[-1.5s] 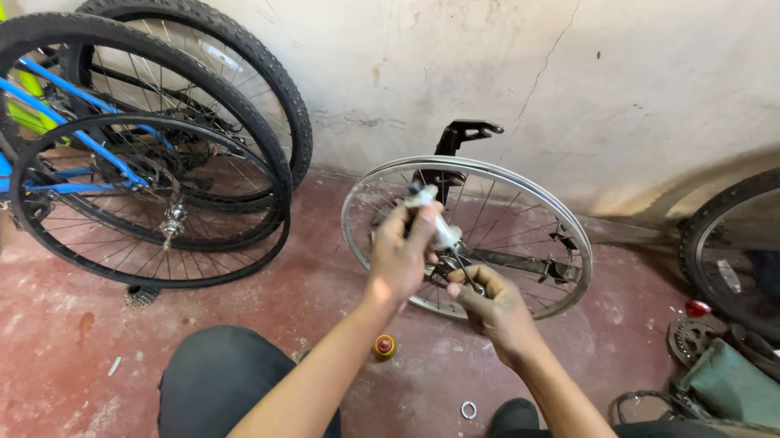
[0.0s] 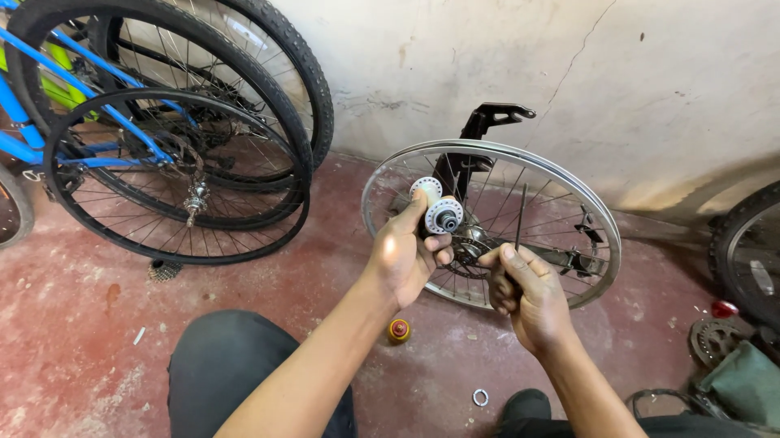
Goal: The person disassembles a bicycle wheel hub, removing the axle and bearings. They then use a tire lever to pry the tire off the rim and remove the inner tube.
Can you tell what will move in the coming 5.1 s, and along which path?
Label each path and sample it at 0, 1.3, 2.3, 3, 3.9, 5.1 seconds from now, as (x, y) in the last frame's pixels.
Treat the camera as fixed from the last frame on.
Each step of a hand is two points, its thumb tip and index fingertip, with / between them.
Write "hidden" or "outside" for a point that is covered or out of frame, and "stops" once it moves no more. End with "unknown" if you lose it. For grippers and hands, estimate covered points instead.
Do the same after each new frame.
silver wheel hub: (435, 207) (490, 236) (455, 235) (476, 244) (483, 278) (461, 276)
thin dark metal rod tool: (520, 221) (534, 231) (534, 221) (508, 222) (499, 257) (482, 260)
left hand: (417, 188)/(453, 198) (490, 238)/(499, 236) (447, 212)/(461, 220) (448, 232)/(463, 236) (442, 342)/(451, 338) (369, 282)/(371, 278)
right hand: (511, 247)/(485, 256) (499, 273)/(491, 260) (489, 249)/(481, 242) (476, 247)/(480, 254) (484, 280)/(490, 292) (460, 281)/(464, 289)

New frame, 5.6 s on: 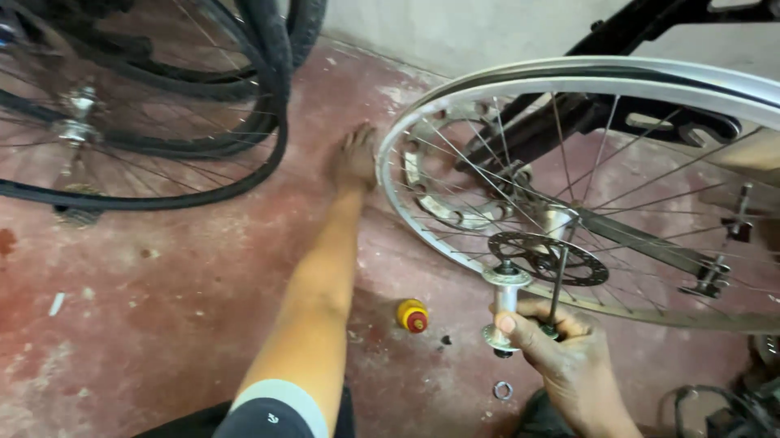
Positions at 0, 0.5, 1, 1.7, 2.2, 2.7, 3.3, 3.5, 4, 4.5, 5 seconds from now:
silver wheel hub: (507, 307) (510, 312) (541, 325) outside outside outside hidden hidden hidden (266, 258) (414, 315)
thin dark metal rod tool: (557, 287) (566, 293) (621, 314) outside outside outside outside outside outside hidden hidden
left hand: (373, 155)/(372, 131) (357, 156)/(356, 157) (348, 228)/(342, 223) (487, 268)/(505, 261) unknown
right hand: (506, 325)/(503, 322) (512, 332)/(507, 330) (542, 356)/(537, 340) outside outside outside outside outside outside (487, 331)/(468, 343) (348, 279)/(352, 282)

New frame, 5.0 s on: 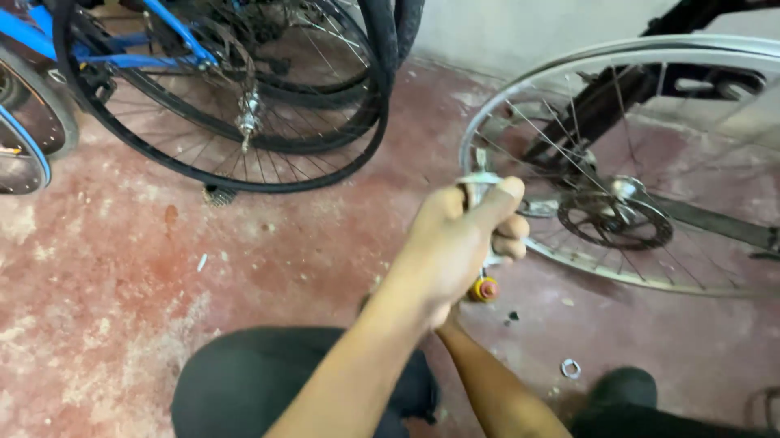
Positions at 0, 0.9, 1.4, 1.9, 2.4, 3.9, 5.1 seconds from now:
silver wheel hub: (484, 217) (493, 212) (642, 310) (626, 346) (649, 337) (669, 333) (691, 343)
thin dark metal rod tool: hidden hidden (743, 239) outside outside outside outside
left hand: (509, 184)/(510, 209) (471, 171)/(526, 186) (642, 290)/(665, 276) (657, 277)/(648, 303) (691, 278)/(667, 301) (698, 304)/(675, 322) (707, 298)/(681, 323)
right hand: (414, 255)/(417, 258) (475, 232)/(474, 237) (718, 293)/(701, 271) (772, 362)/(750, 323) (769, 359)/(749, 330) (758, 316)/(736, 338) outside/(755, 310)

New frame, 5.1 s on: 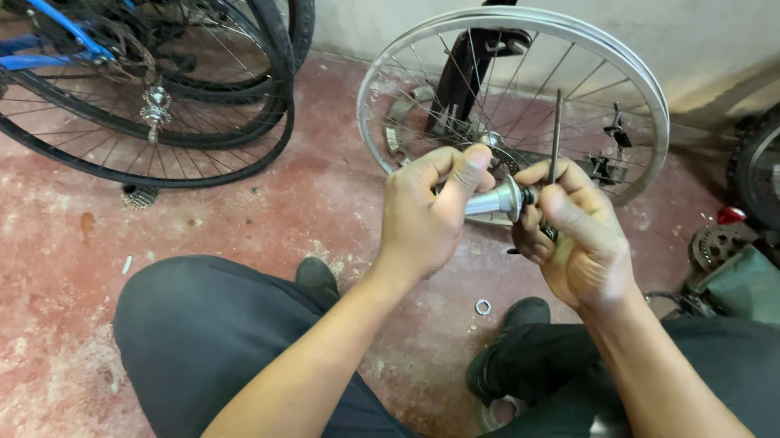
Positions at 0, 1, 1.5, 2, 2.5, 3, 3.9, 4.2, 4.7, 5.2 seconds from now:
silver wheel hub: (490, 201) (501, 195) (499, 191) (509, 181) (520, 171) (572, 178) (514, 187) (495, 173) stops
thin dark metal rod tool: (556, 146) (523, 154) (532, 145) (540, 137) (548, 129) (614, 139) (620, 149) (622, 153) (581, 150) (569, 138)
small metal axle nut: (190, 238) (190, 238) (190, 238) (300, 219) (389, 203) (462, 190) hidden hidden hidden hidden
left hand: (477, 157)/(483, 190) (471, 131)/(480, 150) (309, 217)/(309, 222) (285, 214)/(268, 204) (342, 231)/(348, 240) (397, 169)/(414, 170) (463, 160)/(467, 188) (442, 147)/(452, 177) stops
right hand: (551, 193)/(528, 177) (510, 202)/(520, 197) (508, 198)/(514, 191) unknown

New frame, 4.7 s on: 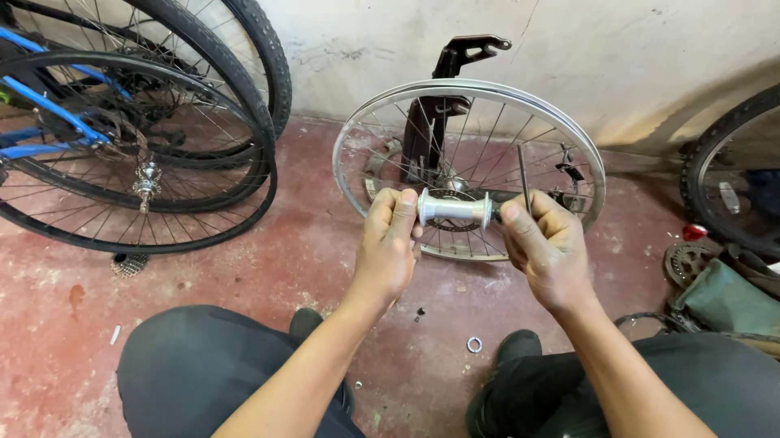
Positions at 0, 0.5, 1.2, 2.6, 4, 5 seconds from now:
silver wheel hub: (455, 209) (455, 214) (456, 213) (463, 219) (410, 403) (434, 425)
thin dark metal rod tool: (525, 185) (513, 176) (509, 177) (493, 184) (402, 384) hidden
left hand: (406, 191)/(417, 216) (411, 194)/(421, 219) (411, 197)/(422, 222) (424, 203)/(429, 217) (431, 194)/(438, 188) (414, 214)/(423, 198)
right hand: (514, 208)/(503, 223) (518, 204)/(505, 232) (527, 195)/(503, 227) (511, 193)/(502, 242) (421, 405)/(418, 386) (469, 284)/(469, 289)

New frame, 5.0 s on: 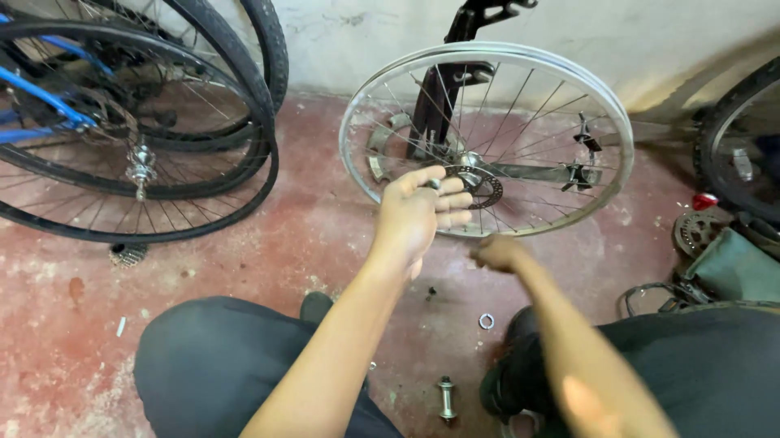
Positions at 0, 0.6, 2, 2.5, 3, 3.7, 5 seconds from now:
thin dark metal rod tool: hidden (508, 176) (523, 166) (566, 125) (606, 87) (586, 136) (586, 155)
silver spoked wheel with disc rotor: (486, 141) (486, 141) (486, 141) (483, 147) (484, 151) (484, 164) (488, 156)
small metal axle nut: (433, 185) (469, 204) (460, 206) hidden hidden hidden hidden
left hand: (429, 190)/(437, 172) (464, 210)/(470, 192) (456, 210)/(461, 194) (463, 195)/(468, 194) (443, 202)/(448, 191) (442, 197)/(448, 187) (422, 314)/(424, 306)
right hand: (476, 260)/(476, 266) (504, 206)/(504, 218) (523, 198)/(521, 204) (580, 114)/(585, 125) (593, 109)/(598, 89) (557, 157)/(572, 120) (564, 171)/(575, 143)

